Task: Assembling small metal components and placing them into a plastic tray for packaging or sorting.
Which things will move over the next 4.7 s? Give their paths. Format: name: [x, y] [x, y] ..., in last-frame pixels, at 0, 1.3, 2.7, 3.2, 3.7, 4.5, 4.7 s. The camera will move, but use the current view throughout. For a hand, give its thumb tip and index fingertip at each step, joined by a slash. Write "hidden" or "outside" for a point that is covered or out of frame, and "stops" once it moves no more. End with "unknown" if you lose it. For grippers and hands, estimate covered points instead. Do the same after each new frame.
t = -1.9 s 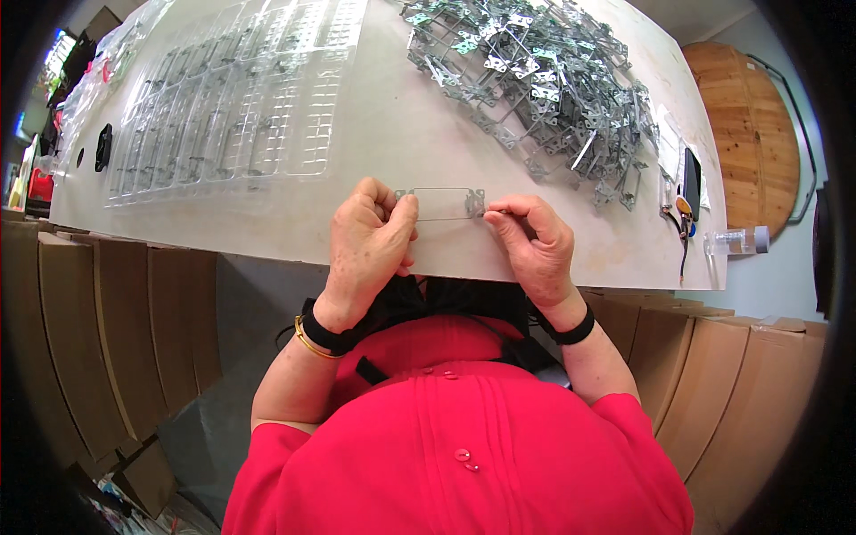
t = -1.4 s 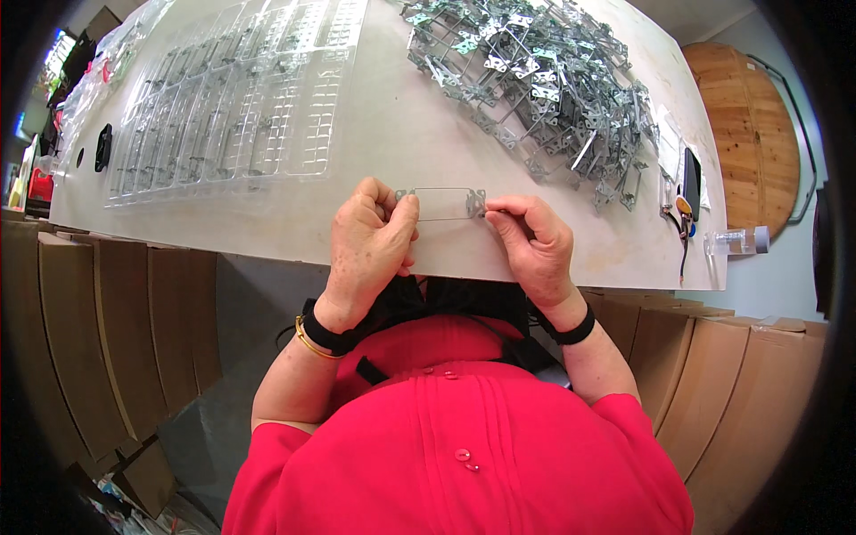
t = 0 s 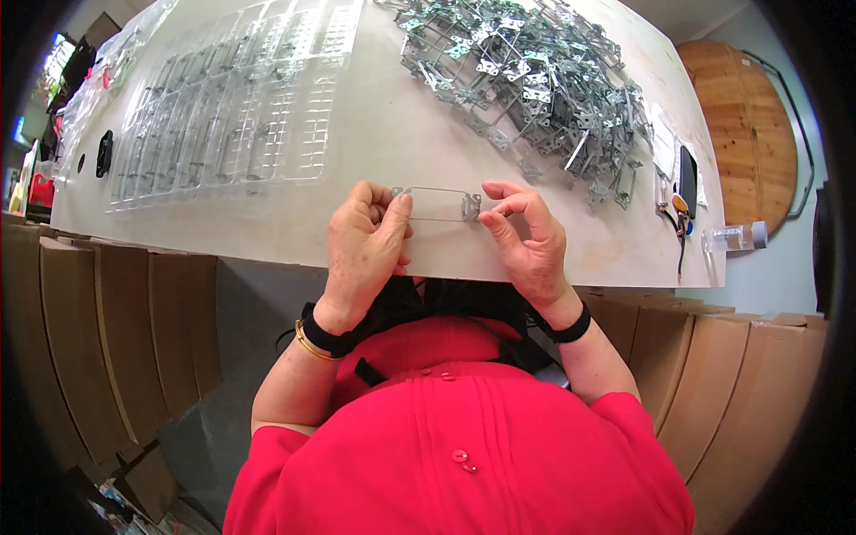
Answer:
rectangular metal frame bracket: [436, 205] [431, 221] [440, 217] [443, 227] [445, 229] [449, 235] [449, 235]
small metal gauge pin: [484, 214] [473, 214] [490, 200] [491, 198] [487, 200] [484, 214] [483, 212]
left hand: [408, 196]/[399, 208] [415, 204]/[415, 184] [437, 233]/[434, 193] [434, 239]/[444, 205] [438, 243]/[449, 206] [439, 251]/[444, 213] [437, 255]/[443, 214]
right hand: [482, 217]/[496, 210] [477, 224]/[474, 210] [492, 204]/[496, 192] [493, 201]/[498, 191] [487, 200]/[493, 189] [483, 213]/[492, 207] [484, 215]/[491, 207]

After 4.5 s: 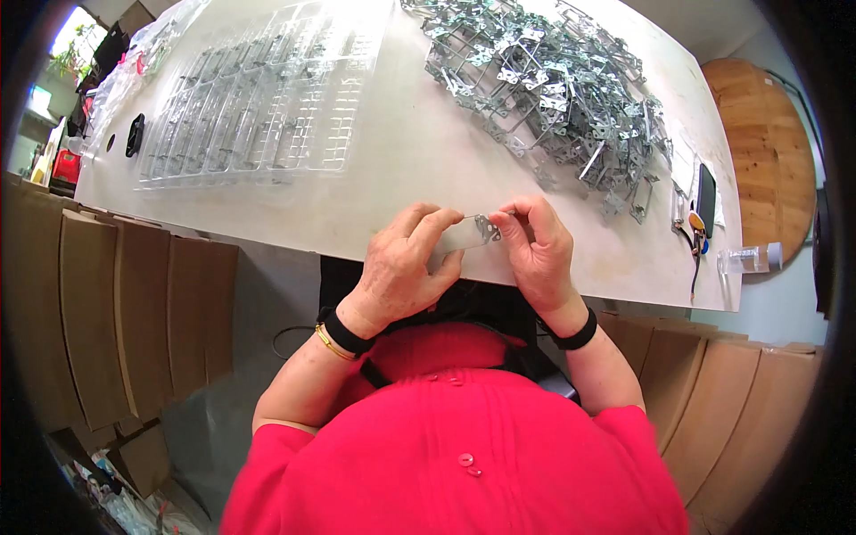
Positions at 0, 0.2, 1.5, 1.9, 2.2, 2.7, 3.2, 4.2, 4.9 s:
small metal gauge pin: [498, 218] [496, 216] [508, 215] [509, 214] [508, 215] [506, 217] [506, 219] [521, 206] [515, 217]
right hand: [496, 217]/[506, 211] [497, 218]/[504, 211] [500, 218]/[511, 210] [501, 217]/[509, 208] [502, 217]/[509, 207] [498, 220]/[512, 212] [499, 219]/[510, 212] [518, 211]/[515, 192] [499, 220]/[510, 214]

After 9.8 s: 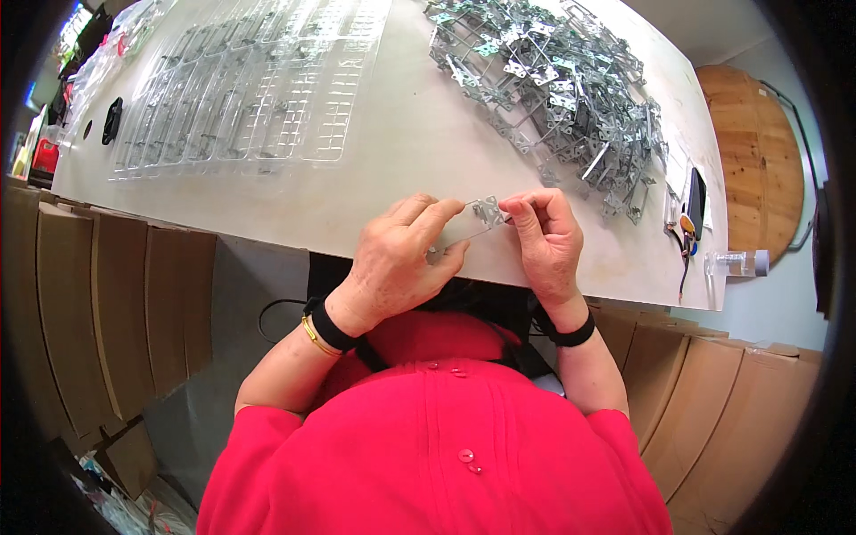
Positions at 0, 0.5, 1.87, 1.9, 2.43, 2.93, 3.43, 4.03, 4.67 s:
rectangular metal frame bracket: [463, 227] [462, 220] [464, 223] [464, 223] [451, 205] [438, 224] [434, 219] [432, 211] [425, 195]
left hand: [454, 243]/[461, 205] [461, 235]/[464, 197] [469, 241]/[477, 198] [469, 240]/[477, 198] [453, 223]/[441, 179] [399, 217]/[395, 200] [404, 222]/[406, 203] [398, 219]/[406, 203] [396, 218]/[400, 209]
right hand: [511, 204]/[515, 207] [503, 213]/[508, 215] [502, 221]/[508, 220] [503, 221]/[508, 220] [513, 212]/[514, 209] [512, 211]/[514, 210] [510, 211]/[511, 211] [508, 209]/[510, 210] [517, 209]/[521, 211]

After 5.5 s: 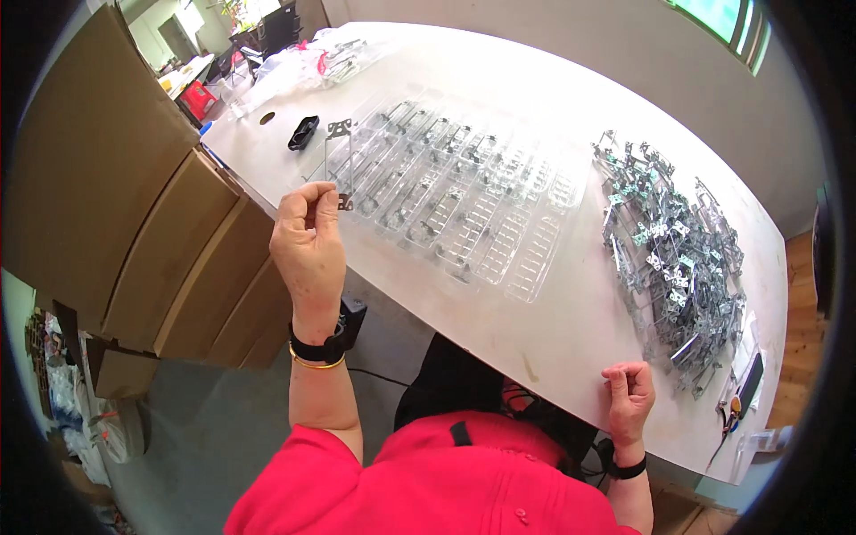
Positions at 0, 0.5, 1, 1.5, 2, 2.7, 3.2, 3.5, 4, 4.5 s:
rectangular metal frame bracket: [338, 165] [442, 188] [467, 224] [472, 229] [464, 236] stops
left hand: [327, 191]/[326, 190] [423, 210]/[423, 204] [453, 240]/[453, 235] [454, 241]/[456, 234] [409, 250]/[431, 238] [408, 254]/[426, 237] [404, 231]/[385, 243] [403, 233]/[380, 242] [381, 231]/[362, 211] [390, 239]/[368, 212]

